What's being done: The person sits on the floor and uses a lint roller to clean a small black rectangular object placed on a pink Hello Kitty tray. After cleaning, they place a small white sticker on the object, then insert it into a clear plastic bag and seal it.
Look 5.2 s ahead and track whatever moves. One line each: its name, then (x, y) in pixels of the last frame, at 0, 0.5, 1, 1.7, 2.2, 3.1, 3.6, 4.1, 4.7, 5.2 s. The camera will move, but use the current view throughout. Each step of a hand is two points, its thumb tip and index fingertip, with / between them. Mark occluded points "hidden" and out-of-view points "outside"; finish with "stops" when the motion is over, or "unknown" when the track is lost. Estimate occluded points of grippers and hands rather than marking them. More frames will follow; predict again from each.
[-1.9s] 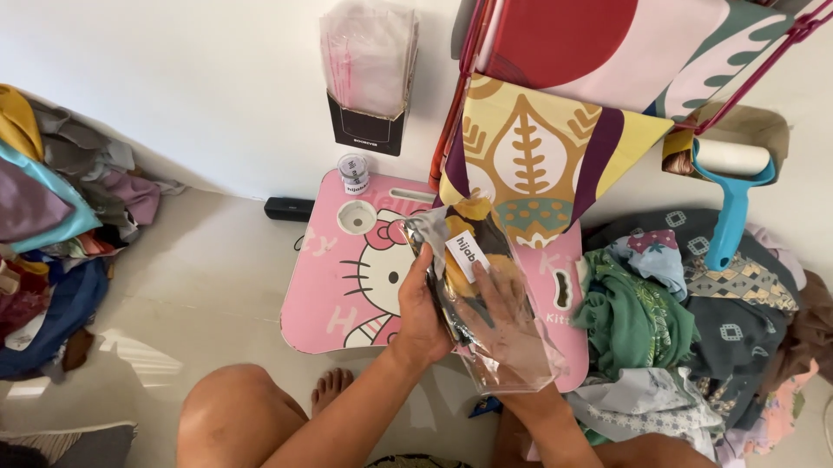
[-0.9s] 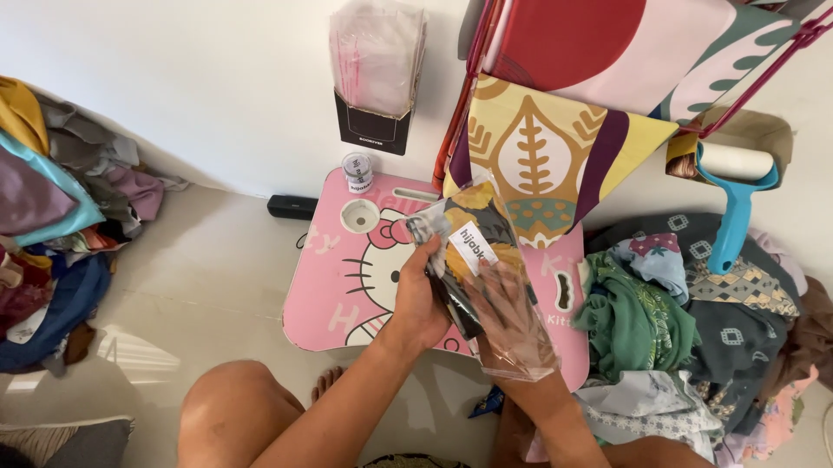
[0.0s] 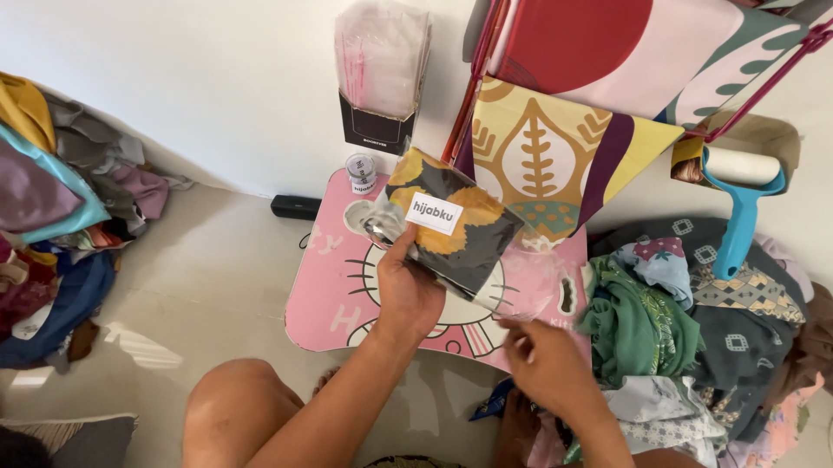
clear plastic bag with folded black and yellow hijab: (445, 226) (504, 250) (530, 268) (505, 287) (497, 291) (467, 294) (470, 294) (472, 294) (470, 287) (468, 287)
left hand: (409, 229)/(432, 219) (405, 250)/(464, 237) (409, 254)/(456, 244) (483, 288)/(476, 269) (479, 280)/(474, 258) (418, 347)/(424, 336) (420, 345)/(431, 333) (440, 347)/(448, 317) (449, 358)/(451, 314) (440, 337)/(453, 313)
right hand: (511, 349)/(508, 331) (550, 289)/(556, 268) (599, 296)/(596, 271) (537, 292)/(548, 266) (536, 297)/(547, 276) (490, 359)/(491, 329) (499, 361)/(486, 349) (431, 289)/(449, 262) (444, 281)/(468, 259) (452, 289)/(468, 262)

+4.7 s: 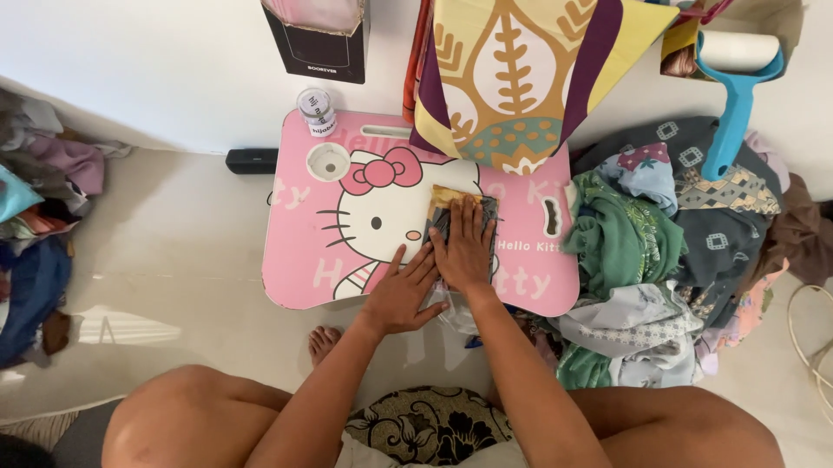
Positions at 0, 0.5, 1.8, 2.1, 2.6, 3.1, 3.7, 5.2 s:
clear plastic bag with folded black and yellow hijab: (461, 230) (459, 230) (466, 236) (466, 235) (463, 236) (464, 238) (468, 234) (435, 257)
left hand: (447, 305)/(444, 261) (435, 285)/(445, 259) (427, 284)/(426, 280) (427, 277)/(426, 276) (426, 268)/(425, 260) (425, 267)/(422, 263) (444, 284)/(441, 264) (449, 217)/(439, 192)
right hand: (432, 226)/(455, 201) (441, 234)/(456, 203) (506, 298)/(494, 288) (503, 288)/(498, 282) (500, 281)/(510, 272) (503, 285)/(492, 282) (490, 283)/(497, 273) (461, 239)/(468, 225)

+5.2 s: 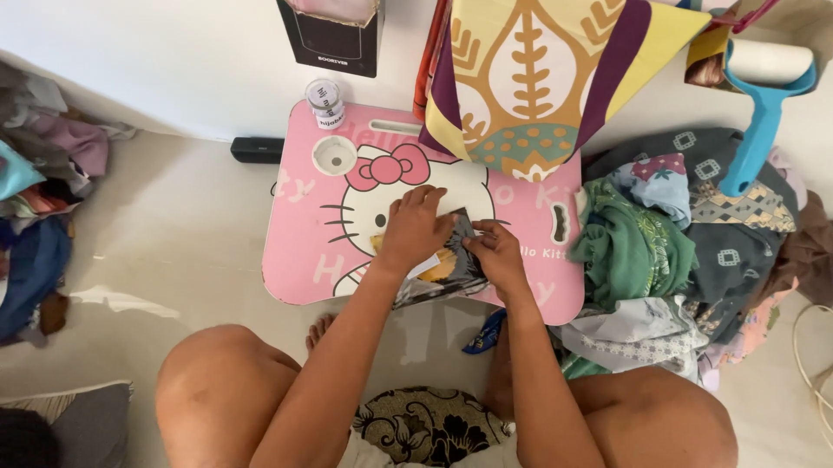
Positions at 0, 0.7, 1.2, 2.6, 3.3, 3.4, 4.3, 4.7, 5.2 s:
left hand: (452, 218)/(443, 192) (412, 242)/(394, 219) (417, 237)/(402, 209) (431, 247)/(430, 214) stops
right hand: (464, 241)/(471, 226) (476, 237)/(485, 231) (469, 234)/(481, 209) (436, 242)/(441, 214) stops

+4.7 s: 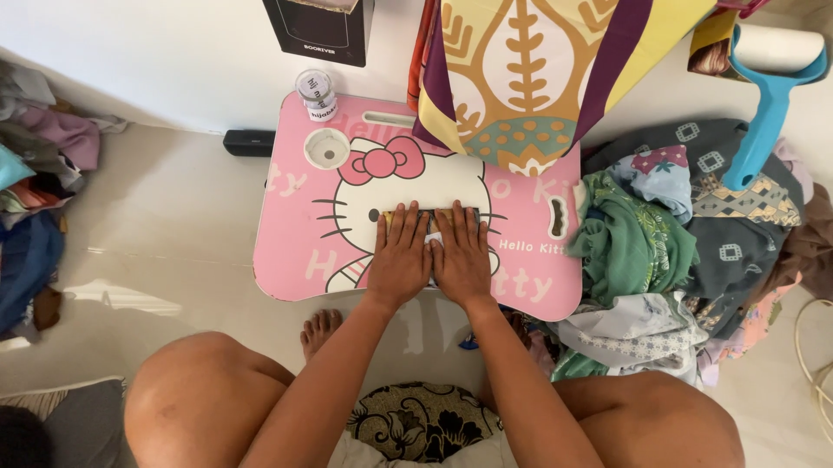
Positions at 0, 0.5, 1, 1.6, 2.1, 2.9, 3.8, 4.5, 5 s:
clear plastic bag with folded black and yellow hijab: (433, 241) (434, 241) (433, 243) (432, 245) (430, 244) (444, 252) (528, 264) outside outside
left hand: (429, 245)/(427, 212) (428, 245)/(427, 212) (429, 246)/(426, 213) (426, 251)/(424, 211) (427, 251)/(423, 212) (430, 254)/(425, 219) (531, 225)/(526, 219) outside (808, 441)/(784, 375)

